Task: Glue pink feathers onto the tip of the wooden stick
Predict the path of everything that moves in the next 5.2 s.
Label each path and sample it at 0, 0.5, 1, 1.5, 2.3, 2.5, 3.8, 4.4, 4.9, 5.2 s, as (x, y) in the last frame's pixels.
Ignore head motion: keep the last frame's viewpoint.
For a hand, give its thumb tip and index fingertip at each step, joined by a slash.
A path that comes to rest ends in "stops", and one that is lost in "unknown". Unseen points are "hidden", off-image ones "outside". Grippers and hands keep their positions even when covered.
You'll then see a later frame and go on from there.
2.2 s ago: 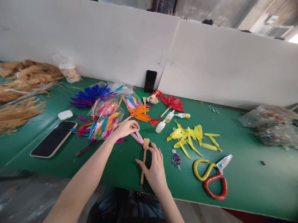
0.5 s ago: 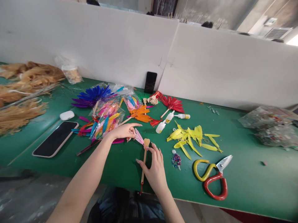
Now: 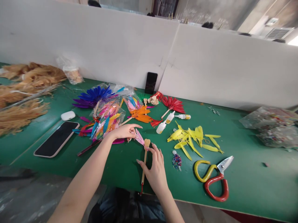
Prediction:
left hand: (137, 137)/(142, 129) (143, 135)/(140, 136) (142, 136)/(138, 136) (142, 136)/(138, 137) (142, 136)/(138, 137) (142, 136)/(138, 137) (142, 134)/(136, 135) stops

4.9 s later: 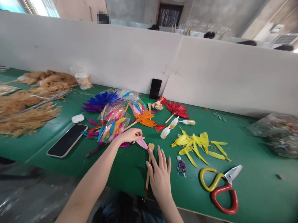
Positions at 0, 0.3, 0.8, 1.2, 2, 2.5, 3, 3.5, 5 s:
clear plastic bag of colored feathers: (113, 128) (113, 128) (112, 127) (115, 125) (164, 155) (172, 163) (169, 165) (157, 156) (169, 151)
magenta feather: (124, 145) (124, 145) (124, 145) (124, 145) (124, 146) (117, 142) (115, 141) (111, 141) (111, 141)
left hand: (146, 138)/(141, 139) (145, 137)/(140, 138) (115, 127)/(106, 116) (115, 129)/(112, 120) (126, 148)/(127, 141) (117, 139)/(116, 142) (111, 131)/(113, 129) (145, 123)/(150, 129) (174, 139)/(177, 130)

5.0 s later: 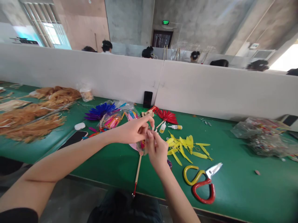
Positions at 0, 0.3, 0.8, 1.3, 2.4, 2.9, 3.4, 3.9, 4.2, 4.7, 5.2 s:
clear plastic bag of colored feathers: (144, 141) (146, 133) (146, 133) (148, 143) (151, 138) (152, 141) (149, 143) (149, 143) (148, 143) (147, 144) (138, 136)
single pink feather: hidden hidden hidden hidden hidden hidden hidden hidden hidden (140, 146) (124, 131)
left hand: (147, 133)/(150, 127) (147, 122)/(149, 119) (144, 122)/(145, 119) (138, 129)/(145, 129) (130, 139)/(133, 135) (139, 153)/(142, 152) (135, 141)/(133, 145) (139, 143)/(143, 140) (139, 143)/(140, 142) (138, 145)/(136, 146) (111, 133)/(111, 135)
right hand: (154, 133)/(147, 131) (157, 126)/(149, 127) (163, 131)/(161, 128) (162, 138)/(147, 135) (161, 138)/(162, 134) (159, 140)/(160, 135) (158, 143)/(159, 137) (157, 145)/(159, 139) (156, 144)/(157, 138) (152, 144)/(153, 138) (146, 132)/(146, 130)

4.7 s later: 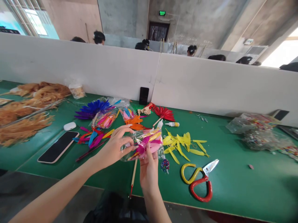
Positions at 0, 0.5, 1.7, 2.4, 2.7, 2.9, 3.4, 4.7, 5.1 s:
clear plastic bag of colored feathers: (143, 143) (134, 135) (105, 123) stops
single pink feather: (136, 147) (117, 133) (132, 156) (134, 139) (134, 139) (134, 139) (133, 140) stops
left hand: (133, 146)/(131, 147) (101, 135)/(102, 137) (136, 158)/(136, 159) (139, 141)/(135, 139) (139, 140)/(134, 138) (139, 141)/(134, 138) (138, 143)/(136, 139) (136, 138)/(135, 136) (136, 138)/(136, 136)
right hand: (148, 145)/(150, 138) (142, 132)/(142, 130) (133, 164)/(129, 176) (130, 170)/(144, 147) (128, 170)/(141, 146) (127, 169)/(140, 146) (128, 168)/(138, 148) stops

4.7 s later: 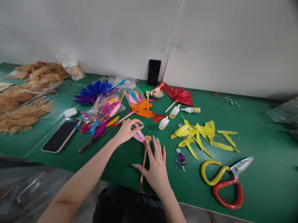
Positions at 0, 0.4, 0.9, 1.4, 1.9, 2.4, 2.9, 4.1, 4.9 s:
left hand: (144, 128)/(143, 126) (144, 128)/(143, 125) (145, 128)/(143, 126) (145, 128)/(143, 126) (138, 122)/(137, 121) (142, 126)/(140, 124) (136, 122)/(138, 122) (137, 136)/(139, 123) (137, 136)/(141, 123)

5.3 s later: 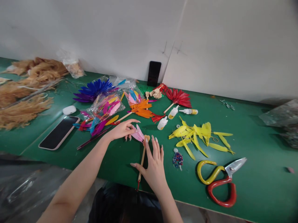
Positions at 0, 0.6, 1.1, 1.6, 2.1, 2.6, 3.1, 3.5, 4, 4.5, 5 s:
left hand: (138, 131)/(140, 123) (142, 130)/(142, 128) (141, 130)/(142, 127) (141, 129)/(141, 127) (140, 128)/(141, 126) (145, 136)/(147, 139) (145, 136)/(146, 140) (144, 137)/(146, 139) (143, 136)/(143, 134) (142, 137)/(144, 136) (142, 138)/(144, 136)
right hand: (133, 162)/(146, 140) (133, 162)/(145, 141) (133, 162)/(145, 140) (133, 162)/(146, 140) (133, 163)/(148, 146) stops

